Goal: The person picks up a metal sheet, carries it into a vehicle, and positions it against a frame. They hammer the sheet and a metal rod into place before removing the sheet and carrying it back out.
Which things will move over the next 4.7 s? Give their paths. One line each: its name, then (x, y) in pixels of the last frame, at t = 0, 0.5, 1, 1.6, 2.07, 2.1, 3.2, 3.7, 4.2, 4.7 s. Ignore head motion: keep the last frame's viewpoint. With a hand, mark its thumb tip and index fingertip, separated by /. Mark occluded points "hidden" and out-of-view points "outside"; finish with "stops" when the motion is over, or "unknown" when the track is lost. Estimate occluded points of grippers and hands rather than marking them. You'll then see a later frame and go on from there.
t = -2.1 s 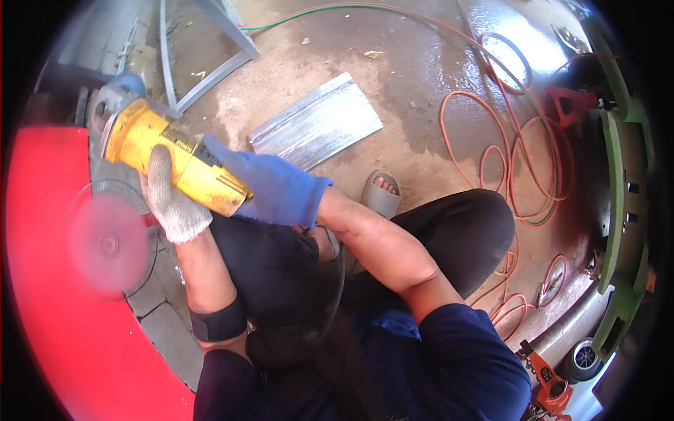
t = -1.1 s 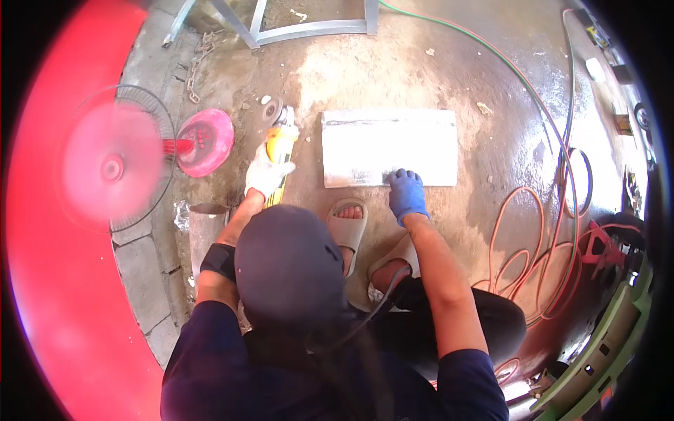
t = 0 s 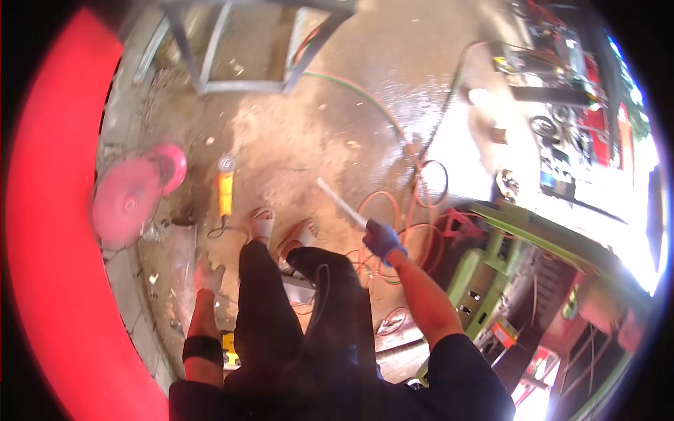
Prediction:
rectangular metal sheet: (345, 205) (413, 337) (365, 385) (438, 403) (488, 420) (491, 420) outside outside outside outside
left hand: (221, 264)/(204, 249) (260, 241)/(251, 215) (371, 252)/(376, 223) (456, 352)/(461, 341) (474, 386)/(476, 379) (476, 389)/(478, 382) outside/(508, 420) (519, 417)/(516, 417) outside outside
right hand: (367, 232)/(369, 227) (414, 351)/(415, 350) (362, 388)/(360, 384) (422, 412)/(418, 413) outside outside outside outside outside outside

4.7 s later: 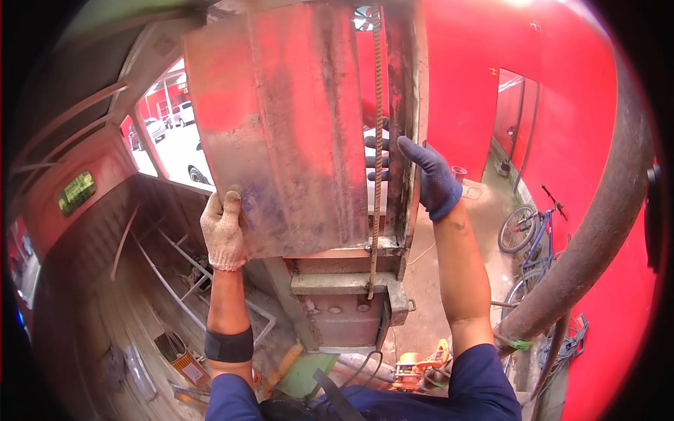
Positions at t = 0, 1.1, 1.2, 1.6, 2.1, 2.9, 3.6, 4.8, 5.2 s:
rectangular metal sheet: (282, 132) (296, 126) (297, 128) (302, 127) (303, 124) (331, 128) (327, 131) (329, 133) (322, 147)
left hand: (234, 186)/(241, 190) (242, 178)/(242, 176) (243, 177)/(245, 178) (245, 175)/(238, 174) (244, 176)/(241, 174) (267, 184)/(237, 178) (269, 178)/(230, 167) (279, 173)/(230, 152) (282, 179)/(231, 152)
right hand: (406, 133)/(378, 131) (403, 134)/(382, 125) (403, 133)/(383, 125) (402, 136)/(390, 136) (416, 82)/(384, 88) (403, 81)/(385, 92) (399, 62)/(376, 74) (397, 66)/(374, 74) (396, 69)/(379, 80)

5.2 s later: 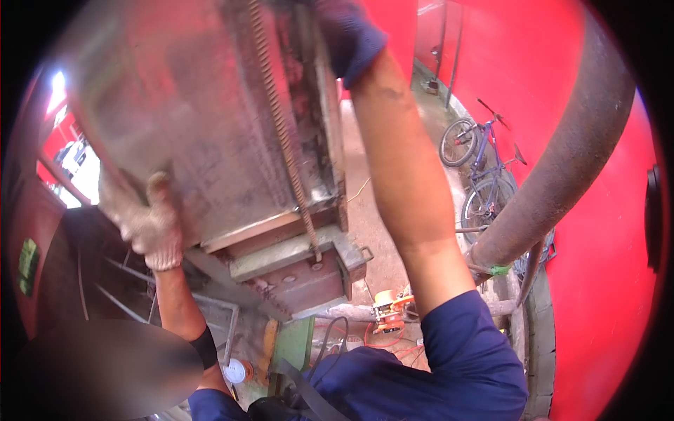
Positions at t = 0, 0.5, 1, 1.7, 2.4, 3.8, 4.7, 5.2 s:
rectangular metal sheet: (195, 111) (235, 123) (271, 94) (238, 83) (228, 116) (199, 84) (212, 83) (236, 110)
yellow-handled hammer: hidden hidden outside outside (110, 284) (35, 198) (79, 190) (135, 301)
metal door frame with rebar rod: (247, 179) (259, 193) (301, 183) (258, 178) (251, 181) (224, 153) (231, 160) (249, 182)
left hand: (162, 170)/(104, 162) (171, 324)/(139, 310) (273, 405)/(272, 401) outside (135, 295)/(139, 273) (49, 215)/(63, 190) (96, 224)/(110, 199) (170, 308)/(157, 287)
right hand: outside/(257, 1) (315, 3)/(306, 4) (276, 56)/(277, 59) outside/(284, 0) outside/(291, 4) (281, 9)/(284, 25) (284, 15)/(290, 25) (295, 8)/(286, 20)

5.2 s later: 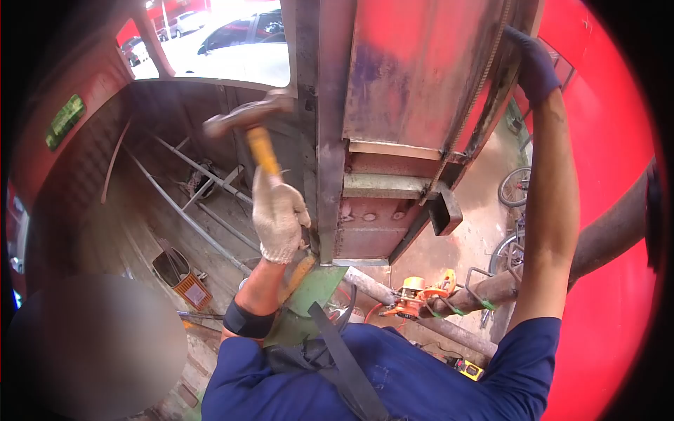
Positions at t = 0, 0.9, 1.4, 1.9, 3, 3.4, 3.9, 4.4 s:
rectangular metal sheet: (421, 58) (426, 57) (434, 48) (416, 60) (404, 45) (415, 24) (414, 27) (410, 27)
yellow-handled hammer: (263, 151) (273, 147) (310, 152) (271, 188) (309, 262) (300, 293) (325, 186) (354, 76)
metal door frame with rebar rod: (400, 116) (405, 119) (410, 113) (408, 119) (398, 106) (404, 87) (403, 87) (409, 83)
left hand: (281, 182)/(269, 158) (294, 180)/(276, 156) (309, 188)/(301, 163) (276, 210)/(269, 190) (301, 279)/(298, 258) (296, 309)/(292, 302) (317, 219)/(307, 197) (328, 100)/(322, 75)
right hand: (507, 25)/(492, 26) (490, 55)/(482, 61) (489, 60)/(483, 63) (491, 62)/(479, 66) (477, 80)/(467, 80) (484, 71)/(476, 73) (481, 74)/(473, 75) (472, 78)/(467, 83)

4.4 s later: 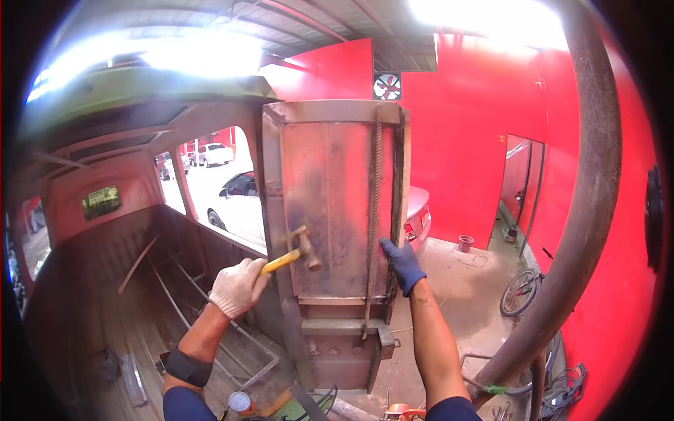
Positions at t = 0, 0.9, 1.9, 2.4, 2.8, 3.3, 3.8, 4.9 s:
rectangular metal sheet: (335, 210) (336, 210) (348, 209) (344, 240) (345, 237) (346, 236) (332, 208) (330, 217)
yellow-handled hammer: (281, 261) (280, 296) (190, 271) (269, 314) (272, 326) (270, 325) (276, 320) (280, 364)
metal door frame with rebar rod: (337, 253) (336, 253) (336, 264) (331, 281) (330, 280) (334, 277) (332, 237) (328, 237)
left hand: (268, 275)/(264, 262) (267, 306)/(264, 291) (188, 283)/(188, 267) (254, 320)/(252, 313) (254, 328)/(253, 320) (253, 327)/(256, 316) (263, 314)/(273, 309) (268, 361)/(270, 361)
right hand: (383, 237)/(385, 240) (380, 233)/(380, 231) (394, 235)/(394, 242) (393, 233)/(390, 235) (391, 233)/(390, 236) (398, 232)/(398, 232) (389, 244)/(392, 244) (390, 251)/(396, 249)

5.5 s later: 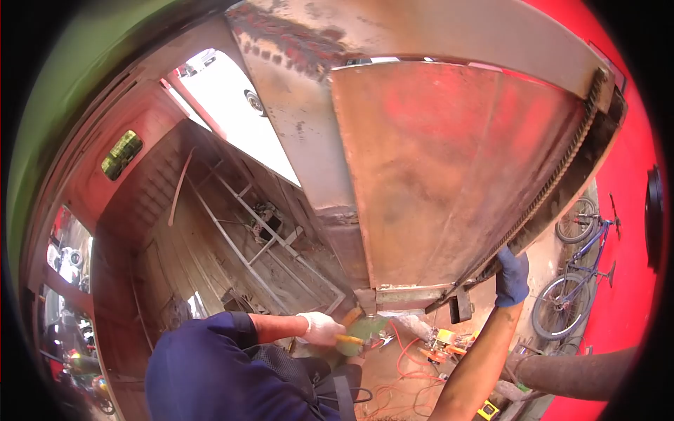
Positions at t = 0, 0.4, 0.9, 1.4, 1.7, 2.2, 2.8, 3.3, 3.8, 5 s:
rectangular metal sheet: (437, 174) (409, 155) (401, 160) (412, 159) (439, 162) (422, 158) (428, 157) (458, 169) (492, 200) (473, 220)
yellow-handled hammer: (352, 340) (351, 344) (356, 341) (348, 348) (329, 355) (321, 352) (323, 352) (337, 355) (393, 371) (480, 304)
metal door frame with rebar rod: (427, 216) (424, 216) (421, 216) (420, 215) (458, 206) (427, 198) (439, 198) (495, 198) (519, 256) (499, 312)
left hand: (334, 341)/(337, 336) (338, 343)/(345, 337) (345, 341)/(347, 333) (334, 350)/(339, 343) (314, 358)/(320, 350) (307, 353)/(311, 348) (308, 354)/(312, 348) (323, 358)/(325, 348) (373, 377)/(394, 357) (478, 321)/(492, 311)
right hand: (499, 242)/(501, 223) (495, 240)/(492, 225) (489, 243)/(486, 229) (509, 239)/(515, 215) (590, 137)/(589, 114) (590, 130)/(578, 117) (592, 120)/(575, 110) (589, 112)/(579, 58) (620, 172)/(625, 120) unknown

